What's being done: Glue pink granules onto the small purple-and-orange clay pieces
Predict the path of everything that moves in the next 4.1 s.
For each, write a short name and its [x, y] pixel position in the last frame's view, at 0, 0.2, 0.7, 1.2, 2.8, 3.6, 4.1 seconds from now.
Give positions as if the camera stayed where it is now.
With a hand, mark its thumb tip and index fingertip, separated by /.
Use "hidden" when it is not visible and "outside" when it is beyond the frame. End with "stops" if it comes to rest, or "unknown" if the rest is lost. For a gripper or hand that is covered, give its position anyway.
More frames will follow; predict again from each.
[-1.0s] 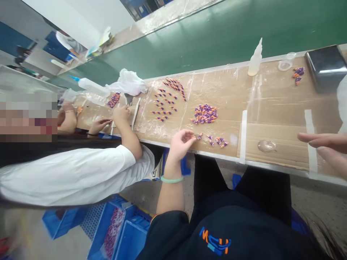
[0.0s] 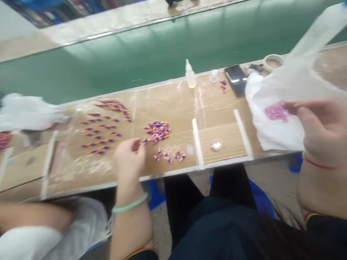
purple-and-orange clay piece: [142, 142] [141, 143] [151, 151] [206, 165] [236, 157] [229, 158] [206, 157]
left hand: [145, 145]/[144, 141] [142, 145]/[138, 144] [155, 155]/[149, 153] [207, 159]/[208, 162] [243, 161]/[234, 161] [232, 158]/[230, 164] [211, 155]/[208, 159]

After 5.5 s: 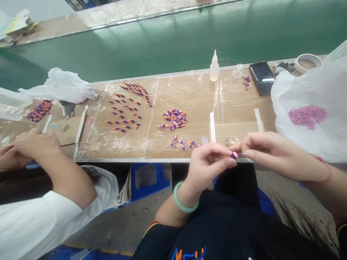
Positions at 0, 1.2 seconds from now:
left hand: [238, 162]/[231, 157] [243, 161]/[241, 156]

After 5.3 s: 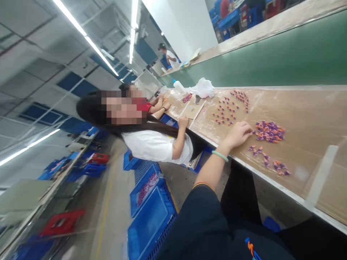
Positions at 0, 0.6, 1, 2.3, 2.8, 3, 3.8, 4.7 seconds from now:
purple-and-orange clay piece: [254, 132] [258, 148] [300, 185] [319, 200] [316, 197] [315, 195] outside outside
left hand: [251, 133]/[251, 134] [262, 146]/[256, 144] [311, 191]/[296, 189] [323, 204]/[317, 203] [320, 200]/[314, 200] [319, 198]/[312, 198] outside outside

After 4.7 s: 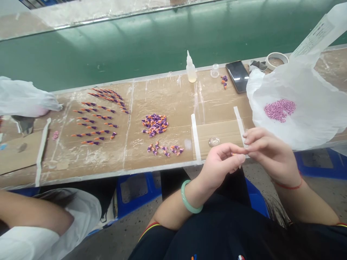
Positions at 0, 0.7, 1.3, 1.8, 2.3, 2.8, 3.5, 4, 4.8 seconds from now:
purple-and-orange clay piece: [242, 154] [237, 152] [231, 154] [231, 154] [206, 154] [206, 155] [213, 153] [218, 154] [218, 153]
left hand: [249, 157]/[245, 156] [242, 150]/[237, 156] [238, 155]/[234, 161] [233, 153]/[230, 157] [210, 154]/[207, 154] [211, 156]/[207, 156] [214, 156]/[213, 154] [218, 159]/[217, 156] [220, 157]/[217, 155]
right hand: [248, 151]/[247, 155] [250, 149]/[244, 147] [241, 154]/[243, 161] [237, 153]/[241, 160] [226, 141]/[230, 144] [222, 140]/[227, 142] [221, 150]/[229, 157] [224, 153]/[226, 162] [222, 154]/[224, 163]

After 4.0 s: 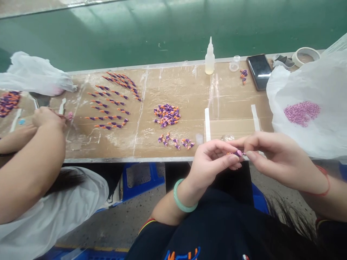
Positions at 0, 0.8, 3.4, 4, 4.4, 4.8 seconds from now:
purple-and-orange clay piece: hidden hidden [164, 131] [198, 139] [200, 141] [217, 146]
left hand: [241, 158]/[236, 155] [241, 156]/[235, 154] [171, 133]/[163, 128] [201, 139]/[192, 139] [203, 140]/[195, 141] [220, 143]/[213, 146]
right hand: [245, 152]/[248, 162] [243, 153]/[245, 163] [299, 124]/[300, 125] [308, 120]/[313, 117] [312, 119]/[314, 115] [325, 126]/[319, 126]

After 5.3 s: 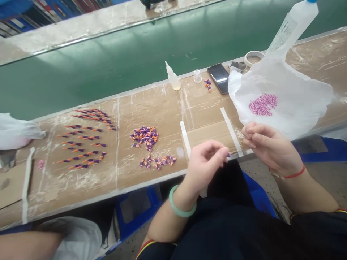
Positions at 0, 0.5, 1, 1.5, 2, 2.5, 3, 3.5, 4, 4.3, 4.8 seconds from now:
purple-and-orange clay piece: [227, 154] [232, 150] [231, 151] [222, 152] [195, 162] [195, 162] [194, 159] [203, 162] stops
left hand: [228, 149]/[226, 156] [239, 143]/[237, 147] [233, 150]/[231, 156] [224, 151]/[222, 153] [201, 164]/[197, 163] [198, 164]/[197, 163] [197, 166]/[194, 160] [206, 171]/[202, 166] [207, 167]/[204, 163] stops
right hand: [252, 135]/[251, 134] [235, 144]/[230, 141] [237, 149]/[236, 155] [234, 151]/[236, 158] [216, 145]/[220, 147] [211, 143]/[217, 146] [206, 152]/[212, 159] [209, 158]/[211, 166] [213, 158]/[213, 167] [210, 160]/[209, 168] [207, 160]/[209, 170]

